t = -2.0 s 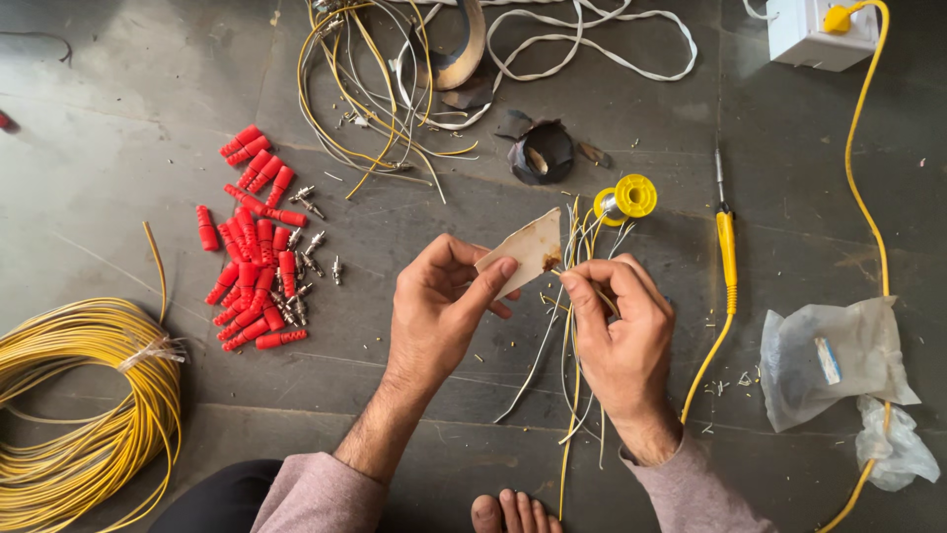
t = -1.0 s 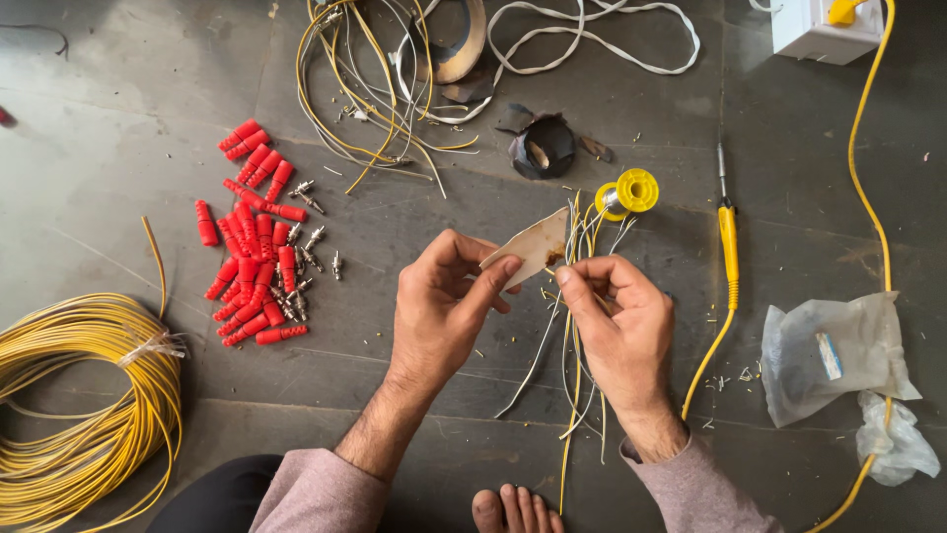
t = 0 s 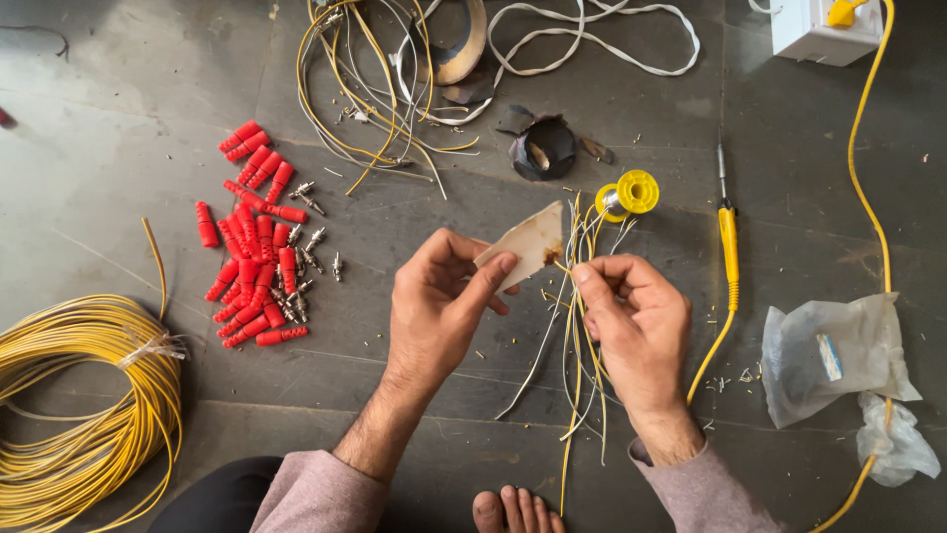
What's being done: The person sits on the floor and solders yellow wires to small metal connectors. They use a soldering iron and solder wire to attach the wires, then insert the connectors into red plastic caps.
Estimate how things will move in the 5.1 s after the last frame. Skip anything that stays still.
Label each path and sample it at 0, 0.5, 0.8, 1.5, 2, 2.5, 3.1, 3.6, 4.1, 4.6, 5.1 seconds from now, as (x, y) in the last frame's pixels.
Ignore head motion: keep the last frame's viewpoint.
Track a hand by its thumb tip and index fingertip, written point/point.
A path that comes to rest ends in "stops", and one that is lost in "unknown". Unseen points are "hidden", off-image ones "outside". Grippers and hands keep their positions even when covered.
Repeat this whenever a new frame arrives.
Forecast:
flux-stained white card: (525, 244) (476, 255) (439, 253) (435, 264) (436, 266) (450, 264) (493, 280) stops
short yellow wire: (592, 343) (557, 373) (586, 317) (786, 182) (765, 258) stops
short yellow wire: hidden hidden hidden hidden (561, 289) (615, 305) (551, 371) (557, 381) (545, 378) (557, 381) (555, 375)
left hand: (507, 261)/(495, 263) (453, 271)/(445, 278) (409, 262)/(404, 269) (418, 274)/(412, 280) (421, 277)/(413, 283) (434, 275)/(427, 281) (471, 292)/(464, 296) stops
right hand: (584, 276)/(582, 277) (584, 296)/(576, 301) (634, 289)/(630, 287) (781, 177)/(795, 182) (572, 252)/(586, 263) (646, 283)/(642, 273) (537, 327)/(540, 315) (546, 316)/(551, 308) (540, 330)/(544, 314) (551, 333)/(531, 347) (557, 343)/(528, 338)

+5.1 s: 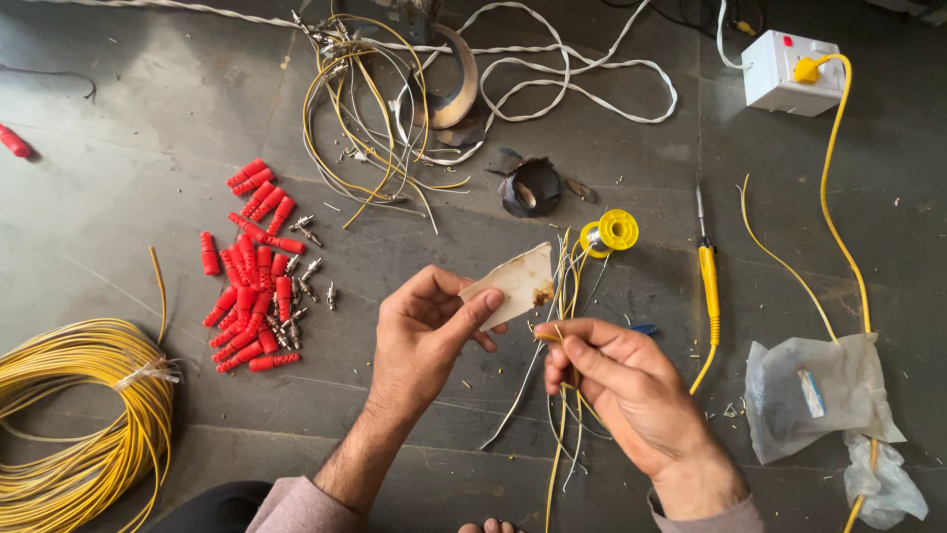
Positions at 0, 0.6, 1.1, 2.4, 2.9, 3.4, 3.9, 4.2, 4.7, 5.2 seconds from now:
flux-stained white card: (513, 284) (520, 290) (524, 294) (521, 298) (516, 295) (507, 288) (499, 282) (478, 278) (458, 275) (452, 264)
short yellow wire: (573, 378) (576, 383) (577, 388) (574, 378) (575, 380) (574, 377) (581, 370) (821, 407) (839, 226) (839, 226)
right hand: (575, 345)/(545, 341) (579, 330)/(586, 318) (575, 329)/(582, 319) (573, 335)/(601, 311) (569, 342)/(595, 318) (573, 333)/(600, 313) (587, 334)/(617, 312) (911, 351)/(926, 341) (856, 224)/(879, 212) (611, 336)/(614, 328)

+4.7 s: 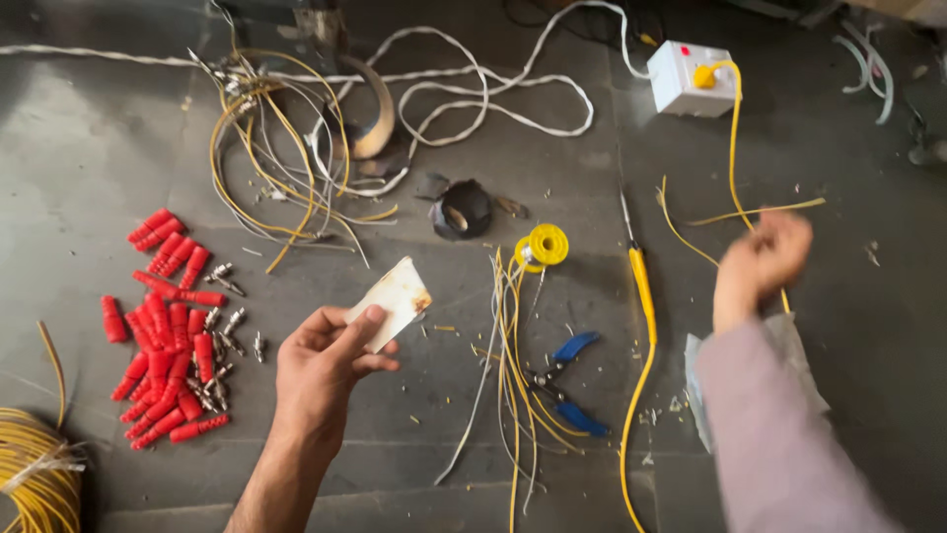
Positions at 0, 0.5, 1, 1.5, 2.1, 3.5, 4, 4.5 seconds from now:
flux-stained white card: (394, 301) (386, 290) (403, 293) (401, 291) (423, 285) (434, 303) (434, 301) (437, 294)
short yellow wire: hidden hidden (523, 325) (528, 310) (554, 367) (480, 383) (479, 373) (497, 382)
left hand: (373, 312)/(371, 321) (369, 302)/(366, 311) (386, 303)/(383, 312) (384, 299)/(383, 308) (399, 296)/(399, 307) (423, 316)/(436, 308) (421, 311)/(427, 304) (421, 308)/(422, 301)
right hand: (761, 209)/(778, 196) (557, 340)/(560, 332) (518, 283)/(528, 292) (532, 260)/(533, 257) (554, 319)/(549, 315) (479, 339)/(475, 350) (483, 334)/(475, 340) (492, 326)/(475, 329)

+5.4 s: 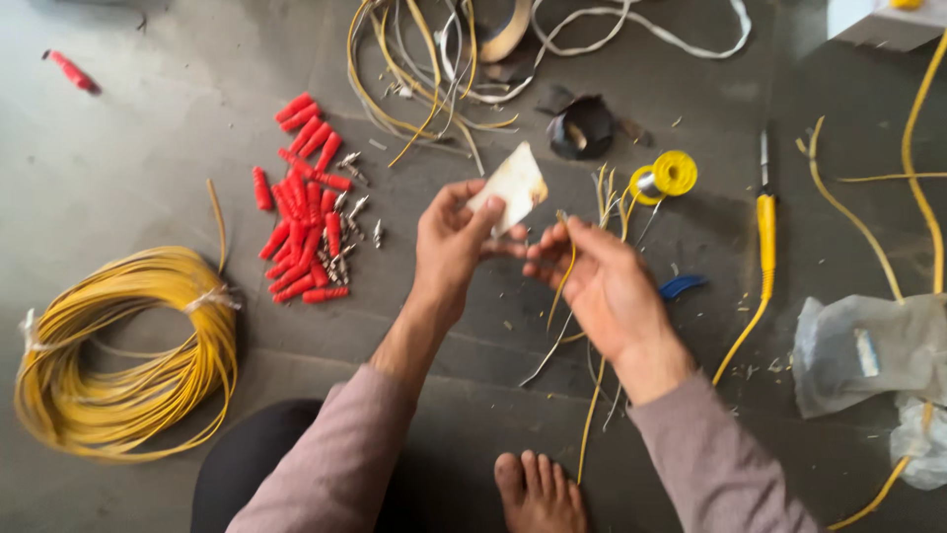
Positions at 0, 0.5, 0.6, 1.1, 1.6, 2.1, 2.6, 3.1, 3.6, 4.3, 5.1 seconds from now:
flux-stained white card: (512, 187) (533, 189) (533, 193) (537, 195) (538, 196) (540, 198) (544, 200) (553, 202) (550, 199) (548, 198) (519, 188)
short yellow wire: (567, 274) (575, 273) (576, 274) (569, 276) (568, 277) (569, 279) (564, 281) (583, 285) (579, 283) (583, 285) (761, 232)
left hand: (497, 199)/(491, 187) (516, 198)/(513, 189) (517, 202)/(515, 192) (521, 205)/(518, 197) (522, 206)/(519, 197) (524, 206)/(522, 199) (527, 206)/(525, 199) (533, 208)/(531, 197) (533, 206)/(529, 197) (530, 205)/(527, 196) (503, 196)/(497, 189)
right hand: (579, 220)/(561, 236) (589, 219)/(571, 235) (588, 222)/(572, 236) (580, 224)/(558, 238) (584, 229)/(562, 237) (579, 231)/(559, 241) (582, 240)/(569, 248) (591, 235)/(572, 242) stops

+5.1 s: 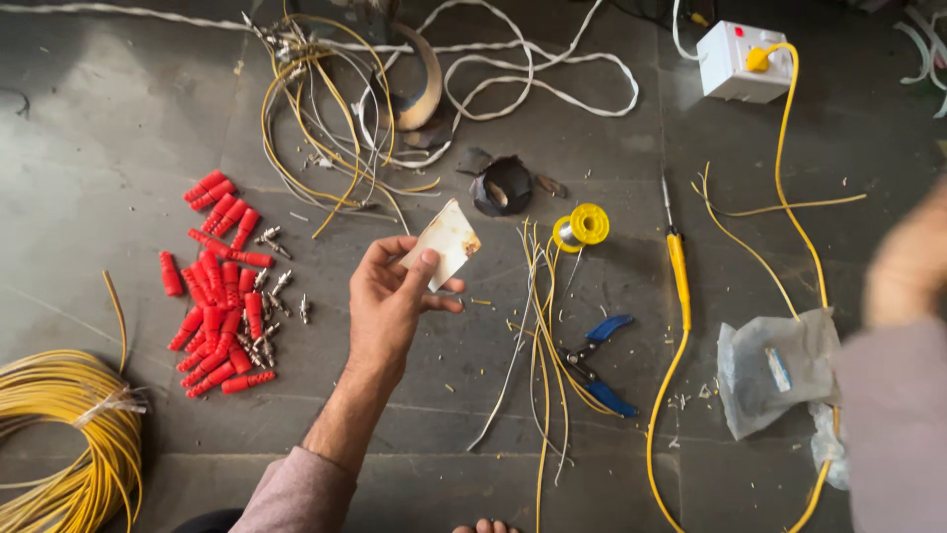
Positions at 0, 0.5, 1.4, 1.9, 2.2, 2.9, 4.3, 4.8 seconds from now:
flux-stained white card: (444, 243) (431, 246) (443, 241) (475, 250) (488, 259) stops
short yellow wire: (663, 269) (776, 220) stops
short yellow wire: hidden (553, 339) (563, 323) (560, 324) (568, 308) (560, 319) (552, 337) (553, 333)
left hand: (429, 253)/(423, 245) (416, 253)/(408, 248) (427, 248)/(421, 244) (458, 258)/(455, 254) (471, 265)/(466, 260) (476, 266)/(467, 261) stops

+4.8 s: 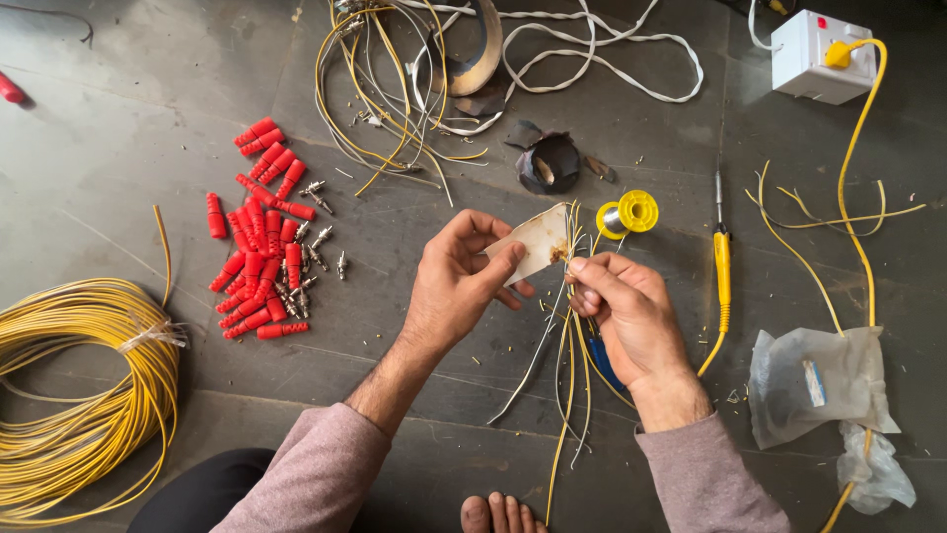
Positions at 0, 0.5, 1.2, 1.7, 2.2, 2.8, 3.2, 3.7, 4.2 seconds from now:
flux-stained white card: (533, 243) (529, 242) (525, 240) (510, 229) (484, 209) (384, 278) (437, 291) (471, 233) (527, 264)
short yellow wire: (580, 323) (578, 324) (585, 311) (684, 284) (826, 245) stops
short yellow wire: hidden hidden hidden (578, 325) (578, 325) (578, 325) (592, 294) (867, 171) (621, 376)
left hand: (518, 248)/(509, 236) (515, 247)/(505, 236) (511, 244)/(502, 236) (497, 232)/(487, 225) (471, 213)/(460, 207) (368, 293)/(358, 284) (422, 302)/(412, 292) (464, 230)/(454, 223) (516, 266)/(510, 260)
right hand: (581, 266)/(578, 277) (578, 270)/(574, 281) (597, 282)/(598, 289) unknown

